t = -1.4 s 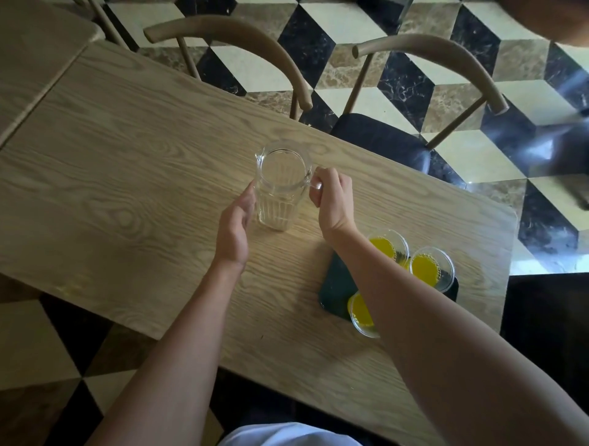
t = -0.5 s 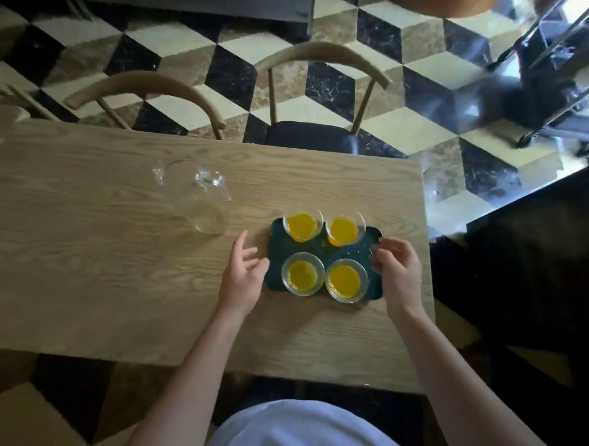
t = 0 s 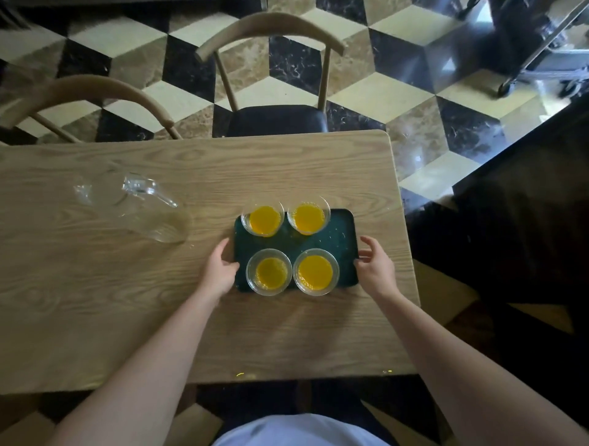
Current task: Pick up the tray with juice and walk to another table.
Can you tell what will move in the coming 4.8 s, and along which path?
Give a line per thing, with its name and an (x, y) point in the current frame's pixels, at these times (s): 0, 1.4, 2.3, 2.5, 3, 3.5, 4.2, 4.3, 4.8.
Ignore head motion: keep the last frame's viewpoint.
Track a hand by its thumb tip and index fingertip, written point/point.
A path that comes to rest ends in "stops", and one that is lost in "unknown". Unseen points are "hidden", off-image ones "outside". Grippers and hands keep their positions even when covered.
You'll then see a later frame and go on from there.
dark green tray: (295, 250) (303, 240) (359, 150) (381, 104) hidden hidden hidden hidden hidden
clear plastic cup of juice: (263, 219) (269, 205) (275, 38) outside hidden hidden hidden hidden hidden
clear plastic cup of juice: (308, 217) (319, 202) (392, 34) outside hidden hidden hidden hidden hidden
clear plastic cup of juice: (270, 272) (275, 263) (293, 157) (291, 99) hidden hidden hidden hidden hidden
clear plastic cup of juice: (316, 272) (328, 264) (436, 159) (508, 98) hidden hidden hidden hidden hidden
left hand: (238, 263)/(226, 237) (238, 260)/(232, 224) (207, 176)/(214, 103) (170, 130)/(185, 35) unknown
right hand: (359, 261)/(362, 237) (372, 255)/(371, 218) (511, 164)/(502, 99) (587, 118)/outside unknown

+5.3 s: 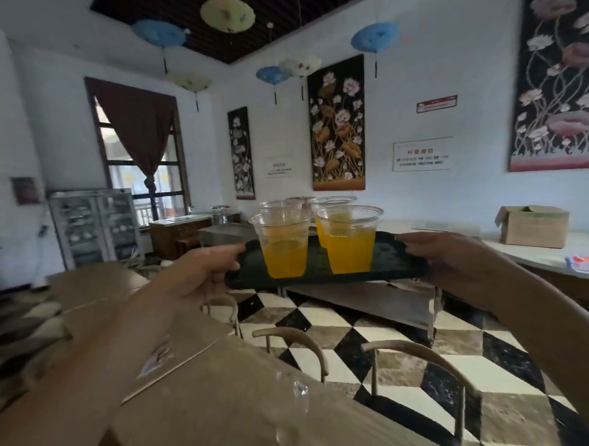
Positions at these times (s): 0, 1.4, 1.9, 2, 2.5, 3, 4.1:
dark green tray: (324, 261) outside outside outside outside outside outside
clear plastic cup of juice: (281, 210) outside outside outside outside outside outside
clear plastic cup of juice: (331, 210) outside outside outside outside outside outside
clear plastic cup of juice: (283, 246) outside outside outside outside outside outside
clear plastic cup of juice: (350, 240) outside outside outside outside outside outside
right hand: (409, 253)/(393, 241) outside outside outside outside outside outside

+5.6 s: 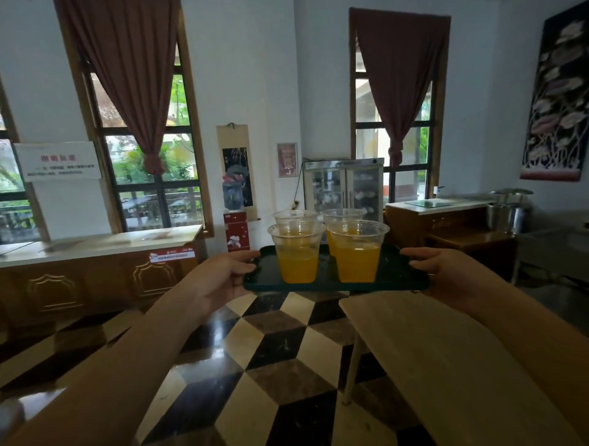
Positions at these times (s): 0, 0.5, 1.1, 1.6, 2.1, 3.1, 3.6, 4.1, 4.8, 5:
dark green tray: (333, 270) (366, 235) (375, 220) (388, 211) (421, 225) (501, 237) (505, 243) (495, 260) (469, 331) (459, 350)
clear plastic cup of juice: (295, 219) (339, 201) (358, 193) (378, 185) (414, 197) (493, 207) (503, 214) (495, 234) (469, 309) (462, 329)
clear plastic cup of juice: (342, 220) (372, 200) (384, 193) (398, 188) (436, 199) (525, 211) (532, 220) (521, 240) (495, 323) (487, 347)
clear plastic cup of juice: (297, 253) (340, 225) (358, 211) (375, 202) (410, 215) (484, 227) (493, 235) (482, 254) (447, 324) (437, 342)
clear plastic cup of juice: (357, 252) (382, 223) (390, 212) (401, 205) (436, 219) (521, 236) (523, 244) (509, 264) (472, 342) (460, 362)
left hand: (251, 273)/(262, 258) (309, 237)/(315, 228) (335, 217)/(340, 210) (354, 205)/(362, 200) (387, 216)/(397, 211) (460, 227)/(471, 221) (467, 231)/(480, 224) (461, 249)/(474, 244) (435, 315)/(448, 309) (425, 330)/(440, 326)
right hand: (413, 268)/(397, 253) (421, 231)/(411, 221) (416, 221)/(413, 214) (423, 217)/(424, 210) (462, 231)/(462, 223) (555, 248)/(558, 239) (554, 258)/(560, 249) (535, 275)/(541, 266) (502, 357)/(509, 349) (489, 379)/(498, 374)

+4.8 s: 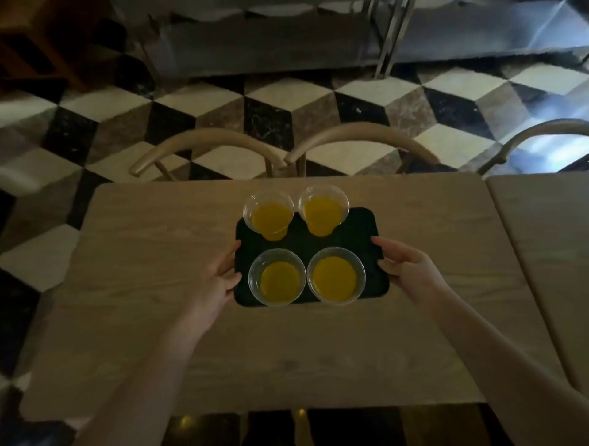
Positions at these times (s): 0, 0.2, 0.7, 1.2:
dark green tray: (310, 257) (312, 285) (311, 314) (306, 291)
clear plastic cup of juice: (270, 215) (278, 246) (278, 283) (277, 261)
clear plastic cup of juice: (323, 211) (326, 243) (322, 279) (319, 259)
clear plastic cup of juice: (278, 278) (284, 308) (284, 342) (282, 316)
clear plastic cup of juice: (336, 276) (337, 307) (332, 341) (327, 316)
left hand: (240, 276)/(241, 243) (247, 304)/(250, 271) (251, 335)/(255, 305) (249, 308)/(253, 282)
right hand: (383, 265)/(374, 241) (377, 294)/(369, 271) (370, 324)/(361, 306) (364, 301)/(355, 287)

